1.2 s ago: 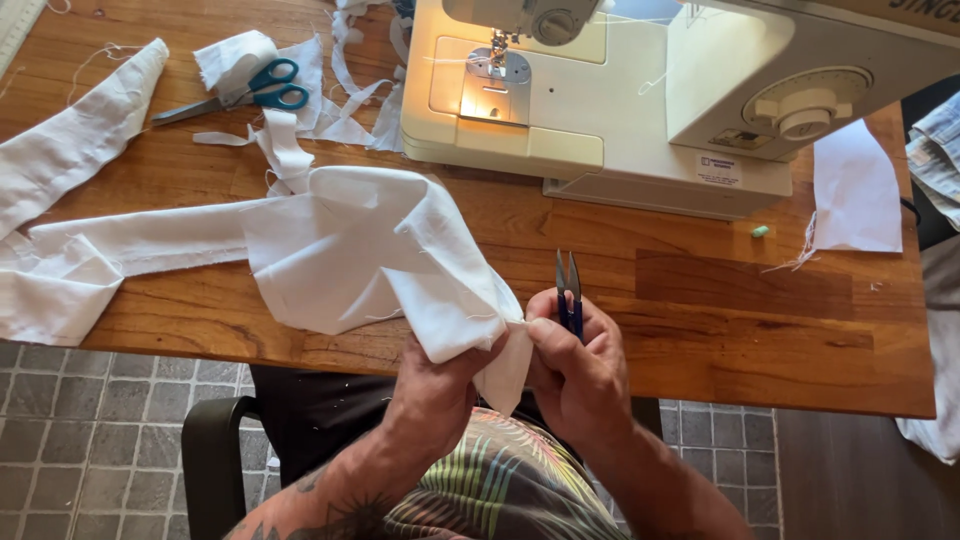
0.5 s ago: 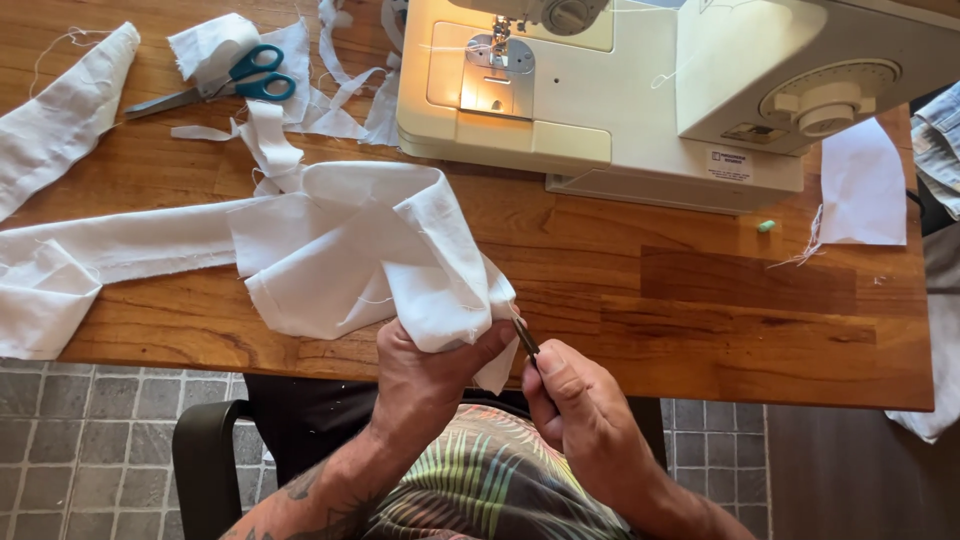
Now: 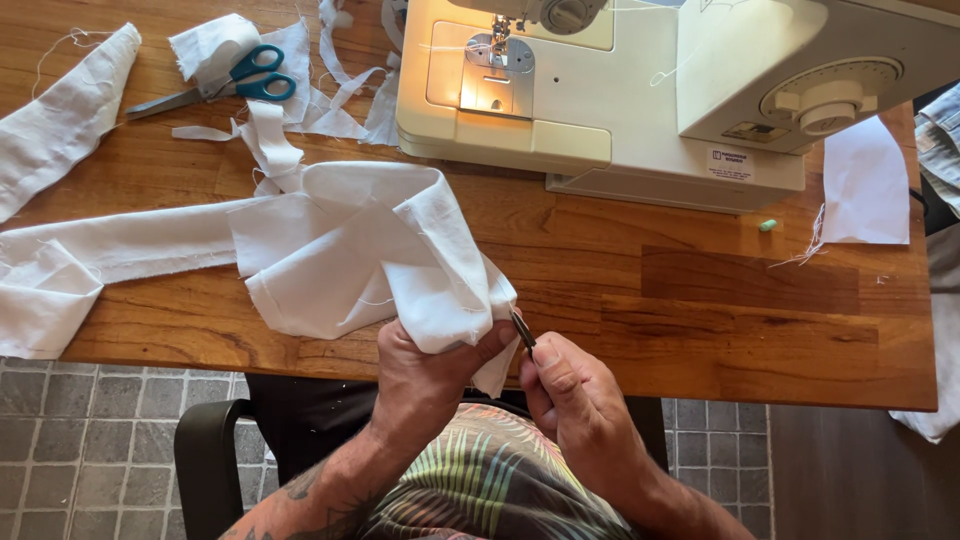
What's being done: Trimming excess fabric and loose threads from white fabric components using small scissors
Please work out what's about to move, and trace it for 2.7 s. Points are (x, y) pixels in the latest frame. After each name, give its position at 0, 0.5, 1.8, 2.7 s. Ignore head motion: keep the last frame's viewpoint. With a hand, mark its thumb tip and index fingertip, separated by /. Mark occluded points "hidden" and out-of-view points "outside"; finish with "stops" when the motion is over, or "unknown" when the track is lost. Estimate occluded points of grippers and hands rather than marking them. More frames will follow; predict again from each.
white sewn fabric piece: (398, 258) (400, 260) (394, 257) (445, 431)
small dark blue thread snips: (526, 336) (530, 331) (579, 285) (695, 436)
left hand: (509, 331)/(490, 321) (511, 333)/(480, 340) (364, 270)/(382, 301) (517, 527)/(497, 383)
right hand: (540, 347)/(532, 391) (541, 342)/(534, 387) (541, 288)/(523, 287) (586, 405)/(563, 364)

